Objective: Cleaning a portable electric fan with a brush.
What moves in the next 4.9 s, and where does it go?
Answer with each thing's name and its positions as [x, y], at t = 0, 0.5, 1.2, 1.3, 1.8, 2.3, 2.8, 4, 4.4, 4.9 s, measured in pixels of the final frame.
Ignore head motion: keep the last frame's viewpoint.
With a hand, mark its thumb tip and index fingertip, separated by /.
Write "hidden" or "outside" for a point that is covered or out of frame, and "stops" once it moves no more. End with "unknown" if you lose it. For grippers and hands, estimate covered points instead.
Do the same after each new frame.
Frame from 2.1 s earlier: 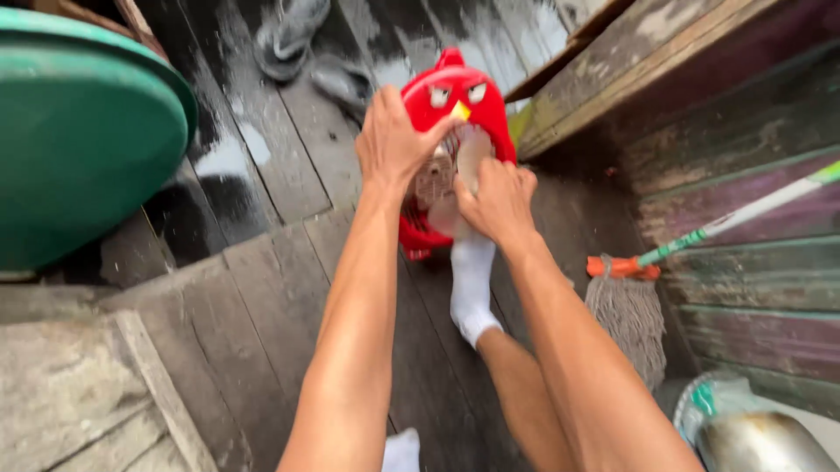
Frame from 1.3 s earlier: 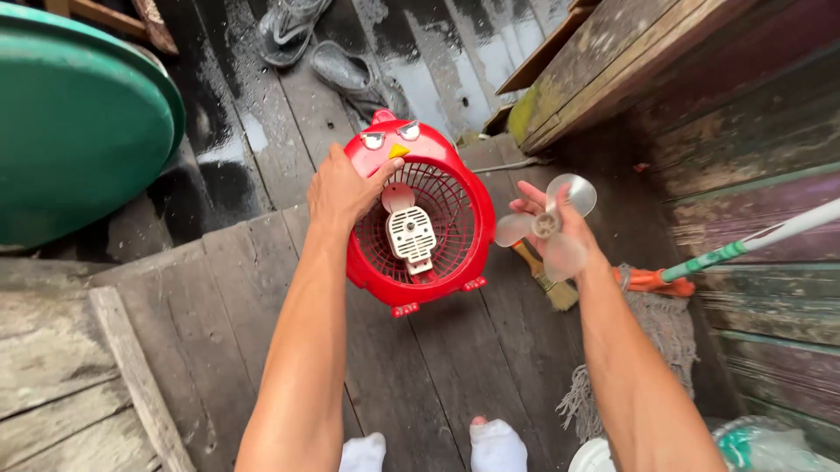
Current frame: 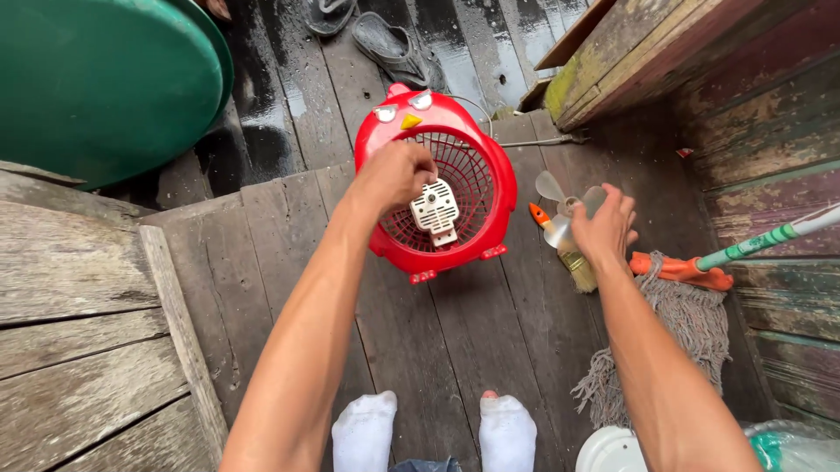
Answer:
translucent three-blade fan propeller: [568, 207] [568, 207] [561, 203] [570, 207] [508, 86] [417, 72] outside outside outside outside
paintbrush with orange handle: [564, 249] [564, 249] [564, 249] [564, 249] [564, 249] [551, 236] [572, 63] outside outside outside
left hand: [428, 177]/[431, 173] [392, 67]/[394, 64] [344, 112]/[316, 76] [365, 104]/[334, 70] [523, 76]/[518, 95] [388, 55]/[415, 46] outside outside outside outside
right hand: [575, 206]/[608, 186] [562, 184]/[575, 160] [572, 209]/[571, 201] [576, 198]/[577, 191] [511, 110]/[517, 90] [545, 249]/[560, 231] [581, 56]/[599, 76] outside outside outside

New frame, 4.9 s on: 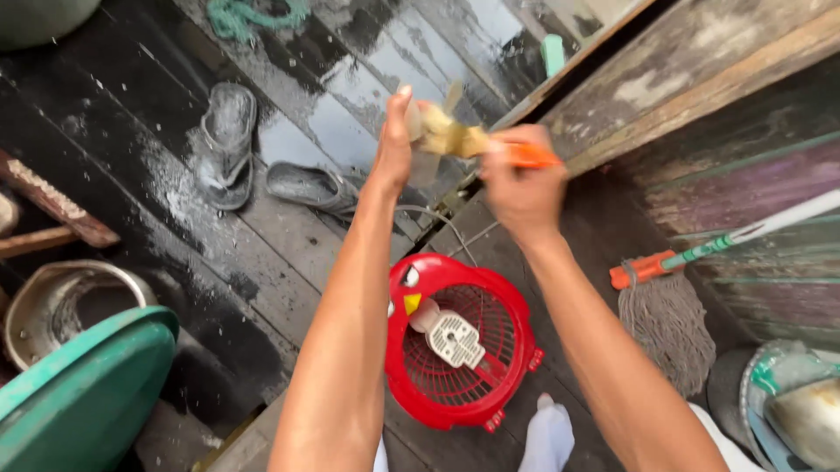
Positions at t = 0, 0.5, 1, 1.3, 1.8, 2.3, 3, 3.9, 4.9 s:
translucent three-blade fan propeller: [428, 128] [423, 141] [414, 149] [417, 147] [419, 149] [424, 139] [416, 151] [454, 137] [412, 164]
paintbrush with orange handle: [486, 144] [522, 161] [507, 162] [468, 155] [461, 172] [500, 161] [468, 178] [512, 174] [552, 142]
left hand: [403, 89]/[433, 114] [366, 98]/[425, 122] [405, 119]/[423, 130] [391, 118]/[425, 129] [401, 119]/[427, 140] [405, 109]/[437, 128] [392, 124]/[420, 140] [465, 169]/[438, 120] [408, 179]/[417, 143]
right hand: [495, 142]/[497, 146] [534, 159]/[532, 162] [525, 164]/[521, 160] [476, 153]/[476, 155] [472, 178]/[472, 172] [513, 160]/[510, 159] [473, 179]/[474, 175] [529, 170]/[518, 165] [555, 137]/[550, 133]

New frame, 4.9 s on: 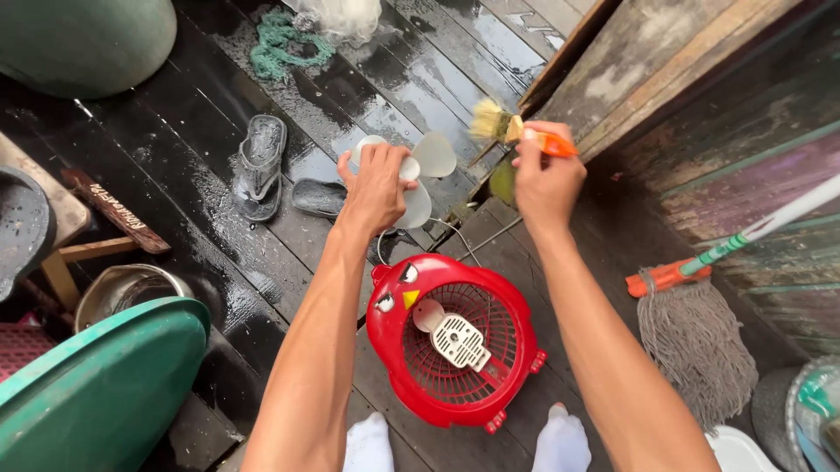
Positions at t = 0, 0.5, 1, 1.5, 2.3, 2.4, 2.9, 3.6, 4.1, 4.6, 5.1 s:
translucent three-blade fan propeller: [408, 169] [407, 157] [407, 154] [399, 152] [398, 162] [400, 161] [408, 159] [398, 150] [399, 137] [391, 148] [390, 148]
paintbrush with orange handle: [521, 132] [506, 147] [502, 146] [460, 163] [448, 160] [473, 155] [482, 153] [446, 170] [480, 144] [441, 157] [450, 147]
left hand: [405, 183]/[411, 150] [405, 176]/[411, 144] [404, 172]/[407, 144] [387, 143]/[402, 139] [401, 158]/[408, 154] [407, 156]/[413, 151] [412, 153]/[417, 149] [395, 143]/[399, 132] [404, 141]/[400, 114] [392, 153]/[390, 128] [393, 149]/[392, 134]
right hand: [529, 131]/[525, 128] [513, 144]/[512, 144] [516, 146]/[510, 141] [470, 165]/[469, 162] [458, 155]/[459, 154] [480, 150]/[480, 150] [489, 150]/[491, 150] [453, 170]/[454, 166] [487, 145]/[488, 141] [447, 156]/[448, 155] [459, 144]/[460, 144]

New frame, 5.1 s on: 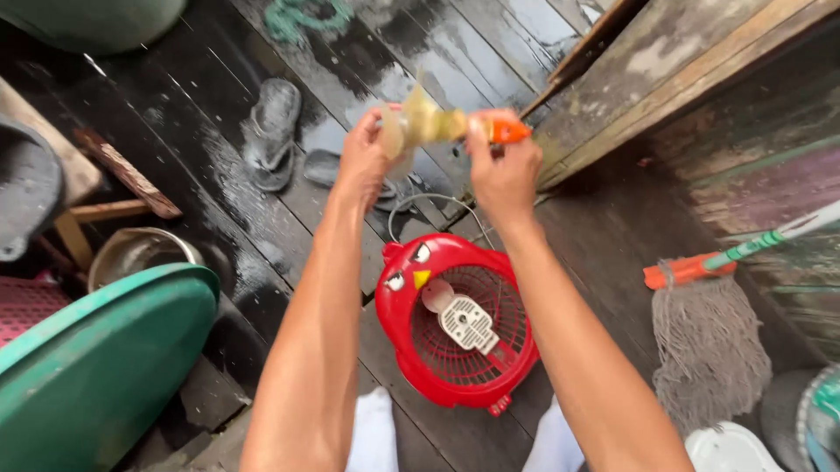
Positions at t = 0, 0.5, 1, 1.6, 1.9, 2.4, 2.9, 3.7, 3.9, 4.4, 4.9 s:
paintbrush with orange handle: [465, 127] [452, 121] [455, 126] [491, 129] [432, 143] [487, 140] [502, 120] [460, 133] [482, 141] [488, 152] [517, 136]
left hand: [403, 128]/[403, 113] [397, 127]/[399, 108] [395, 122]/[401, 102] [378, 128]/[394, 119] [389, 132]/[399, 124] [380, 110]/[390, 102] [412, 124]/[411, 102] [410, 136]/[415, 118] [395, 131]/[400, 114] [398, 132]/[398, 111] [394, 118]/[407, 106]
right hand: [475, 124]/[475, 124] [457, 116]/[459, 119] [460, 123]/[464, 122] [500, 126]/[503, 124] [436, 143]/[437, 134] [497, 135]/[496, 136] [511, 120]/[512, 115] [464, 134]/[462, 127] [494, 139]/[490, 135] [503, 146]/[502, 151] [525, 141]/[528, 134]

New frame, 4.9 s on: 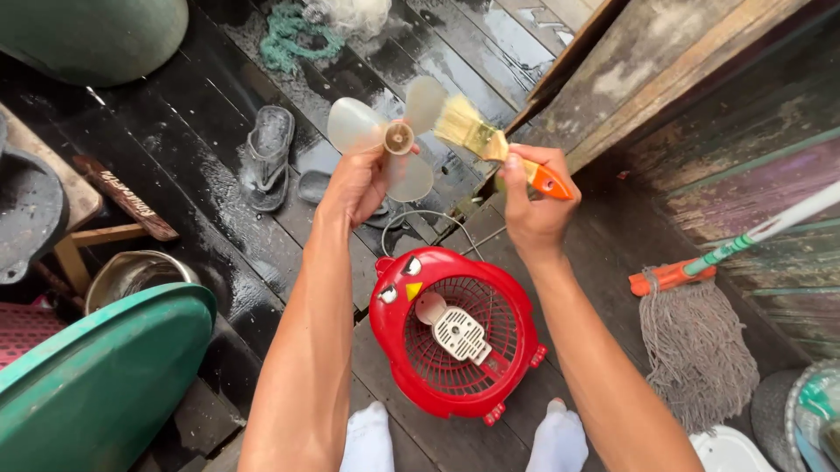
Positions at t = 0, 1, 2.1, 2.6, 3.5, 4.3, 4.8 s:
translucent three-blade fan propeller: [398, 138] [412, 134] [404, 140] [408, 147] [394, 145] [405, 160] [395, 161]
paintbrush with orange handle: [505, 153] [478, 144] [471, 149] [483, 152] [431, 167] [535, 141] [475, 148]
left hand: [389, 138]/[402, 127] [410, 139]/[421, 135] [403, 148]/[415, 133] [401, 141]/[413, 135] [393, 147]/[407, 142] [409, 160]/[418, 154] [386, 153]/[397, 148]
right hand: [513, 158]/[515, 152] [483, 137]/[484, 140] [483, 149]/[486, 151] [482, 150]/[484, 150] [440, 178]/[443, 169] [548, 144]/[543, 141] [486, 144]/[485, 144]

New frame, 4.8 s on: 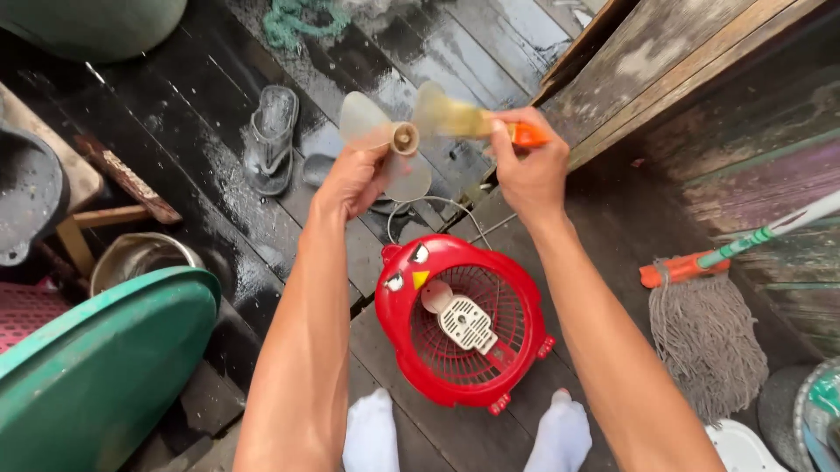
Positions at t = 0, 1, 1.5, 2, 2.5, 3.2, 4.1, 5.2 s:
translucent three-blade fan propeller: [403, 138] [390, 94] [402, 100] [414, 131] [407, 111] [472, 166] [621, 210] [627, 254]
paintbrush with orange handle: [488, 126] [512, 131] [516, 130] [495, 89] [516, 117] [575, 207] [682, 224] [486, 271]
left hand: [394, 130]/[405, 125] [383, 91]/[394, 81] [393, 100]/[404, 91] [411, 131]/[422, 133] [406, 118]/[382, 108] [453, 179]/[454, 153] [575, 203]/[578, 180] [439, 244]/[395, 258]
right hand: [501, 121]/[499, 121] [513, 129]/[513, 128] [512, 129]/[511, 128] [493, 97]/[491, 90] [548, 107]/[547, 108] [563, 225]/[572, 220] [665, 236]/[668, 225] [483, 274]/[475, 266]

